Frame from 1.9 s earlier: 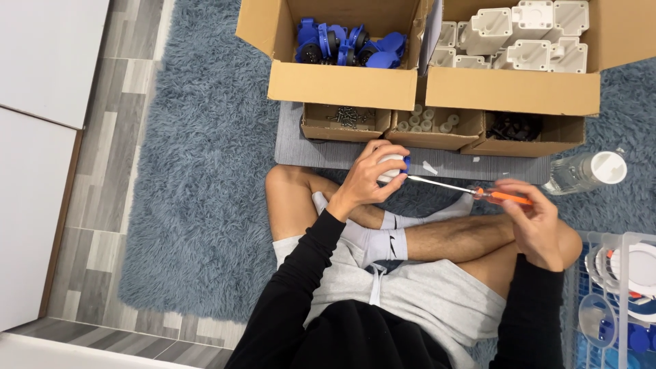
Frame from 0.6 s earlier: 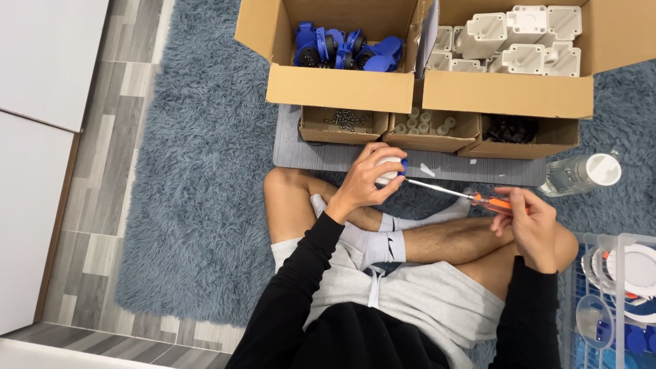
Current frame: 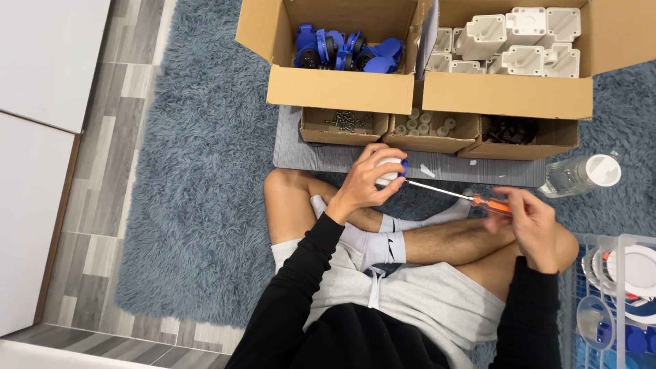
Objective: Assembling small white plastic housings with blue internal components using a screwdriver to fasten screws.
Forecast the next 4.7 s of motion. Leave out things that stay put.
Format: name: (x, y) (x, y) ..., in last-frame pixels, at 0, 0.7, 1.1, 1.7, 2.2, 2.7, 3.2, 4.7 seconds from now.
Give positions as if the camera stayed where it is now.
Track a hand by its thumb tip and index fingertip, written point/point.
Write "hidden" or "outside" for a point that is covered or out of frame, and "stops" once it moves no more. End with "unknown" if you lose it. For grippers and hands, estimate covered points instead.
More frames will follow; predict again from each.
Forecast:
orange-handled screwdriver: (475, 200) (475, 200) (476, 198) (473, 200) (481, 198) (503, 209) (508, 208) (478, 191)
left hand: (401, 180)/(402, 174) (401, 180)/(401, 174) (398, 181)/(401, 173) (397, 181)/(401, 170) (404, 176)/(412, 171) (336, 125)/(337, 122) (397, 172)/(390, 148) (396, 178)/(400, 168)
right hand: (510, 195)/(498, 192) (510, 198)/(500, 191) (502, 210)/(509, 194) (502, 207)/(500, 198) (512, 212)/(511, 204) (536, 220)/(534, 214) (542, 224)/(537, 211) (523, 198)/(514, 191)

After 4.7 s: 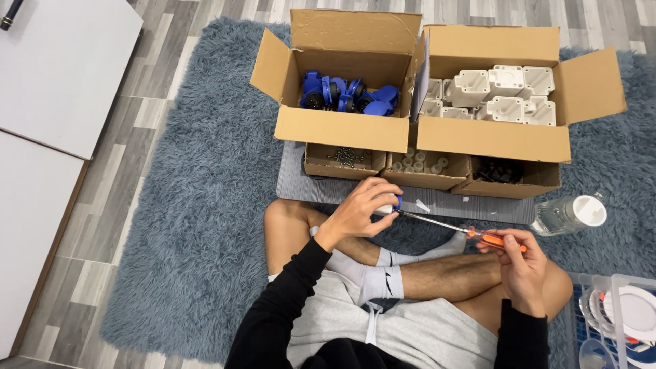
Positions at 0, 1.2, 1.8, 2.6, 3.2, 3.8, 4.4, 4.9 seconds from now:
right hand: (509, 239)/(501, 233) (501, 234)/(485, 226) (490, 246)/(495, 226) (500, 229)/(485, 228) (500, 229)/(486, 225) (495, 230)/(484, 225) (492, 231)/(484, 226) (493, 234)/(485, 231)

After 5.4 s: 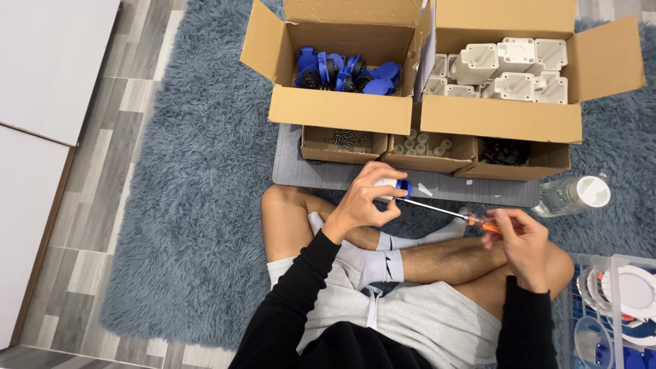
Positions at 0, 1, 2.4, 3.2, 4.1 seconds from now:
orange-handled screwdriver: (466, 217) (473, 218) (485, 209) (482, 224) (474, 223)
left hand: (392, 203)/(404, 196) (396, 201)/(405, 195) (399, 200)/(398, 171) (392, 211)/(399, 199) (397, 208)/(401, 196)
right hand: (498, 215)/(492, 213) (499, 229)/(498, 217) (519, 229)/(516, 216) (522, 232)/(525, 227) (515, 228)/(515, 223)

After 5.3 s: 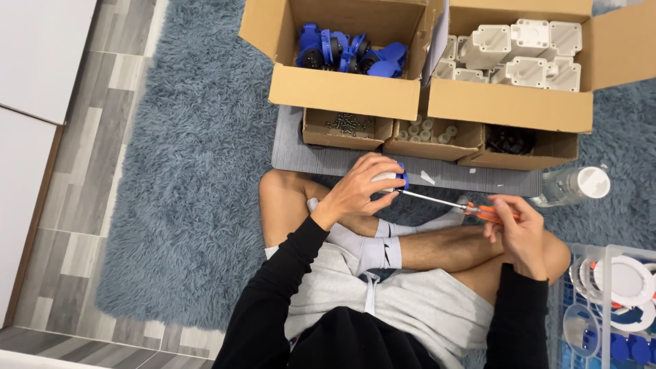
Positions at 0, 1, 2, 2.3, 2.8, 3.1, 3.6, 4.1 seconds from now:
right hand: (500, 203)/(490, 199) (491, 215)/(492, 197) (488, 208)/(491, 195) (491, 199)/(481, 193) (493, 201)/(484, 193) (489, 207)/(490, 193) (488, 205)/(486, 194) (491, 201)/(484, 195)

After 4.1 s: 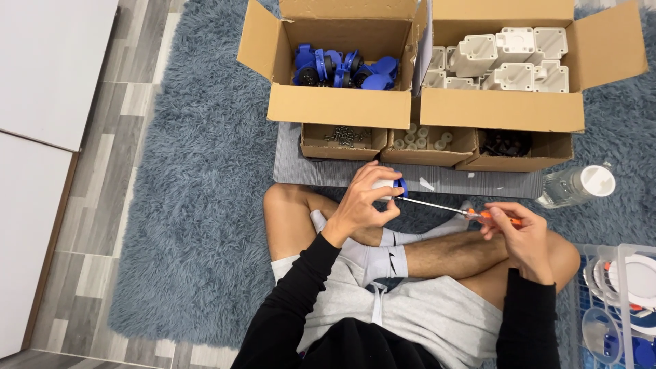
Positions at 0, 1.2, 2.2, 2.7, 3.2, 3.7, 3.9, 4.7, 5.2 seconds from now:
orange-handled screwdriver: (465, 212) (474, 219) (481, 250) (453, 269) (433, 268) stops
blue and black socket insert: (400, 188) (400, 187) (396, 187) (396, 187) (392, 185) (393, 183) (396, 182) (390, 182) (387, 182)
left hand: (391, 201)/(400, 195) (393, 200)/(399, 194) (361, 170)/(364, 167) (358, 163)/(356, 161) (390, 202)/(398, 176) (391, 200)/(401, 173) (398, 200)/(406, 172) (398, 200)/(400, 175) (400, 202)/(395, 180)
right hand: (495, 211)/(488, 205) (495, 221)/(490, 212) (474, 232)/(471, 224) (422, 248)/(416, 243) (485, 225)/(498, 220) (488, 218)/(500, 233) (483, 217)/(500, 229) stops

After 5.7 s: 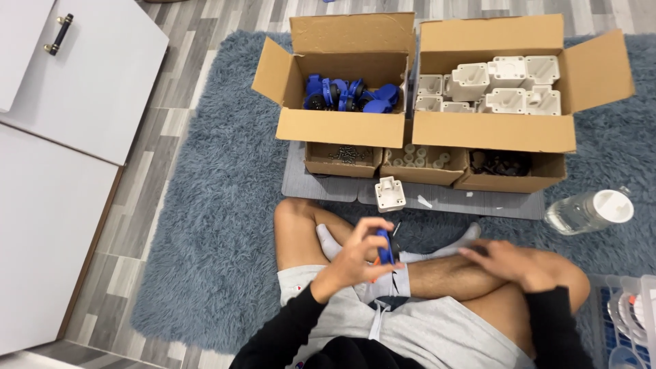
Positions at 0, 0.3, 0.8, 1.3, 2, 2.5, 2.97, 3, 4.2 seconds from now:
orange-handled screwdriver: (391, 240) (391, 240) (391, 240) (391, 240) (391, 240) (391, 240) (376, 249) (376, 249) (416, 266)
blue and black socket insert: (386, 247) (400, 267) (392, 265) (388, 259) (348, 245) (354, 251) (352, 242) (352, 243) (341, 242)
left hand: (401, 269)/(388, 248) (411, 289)/(400, 268) (403, 288)/(390, 264) (400, 280)/(388, 258) (359, 256)/(344, 237) (356, 257)/(355, 240) (339, 238)/(352, 233) (339, 238)/(353, 233) (345, 238)/(348, 232)
right hand: (465, 253)/(472, 251) (416, 267)/(412, 246) (405, 263)/(403, 249) (402, 256)/(394, 243) (497, 217)/(498, 210) (503, 197)/(507, 185) (370, 272)/(384, 254) (370, 272)/(383, 254) (440, 291)/(436, 276)

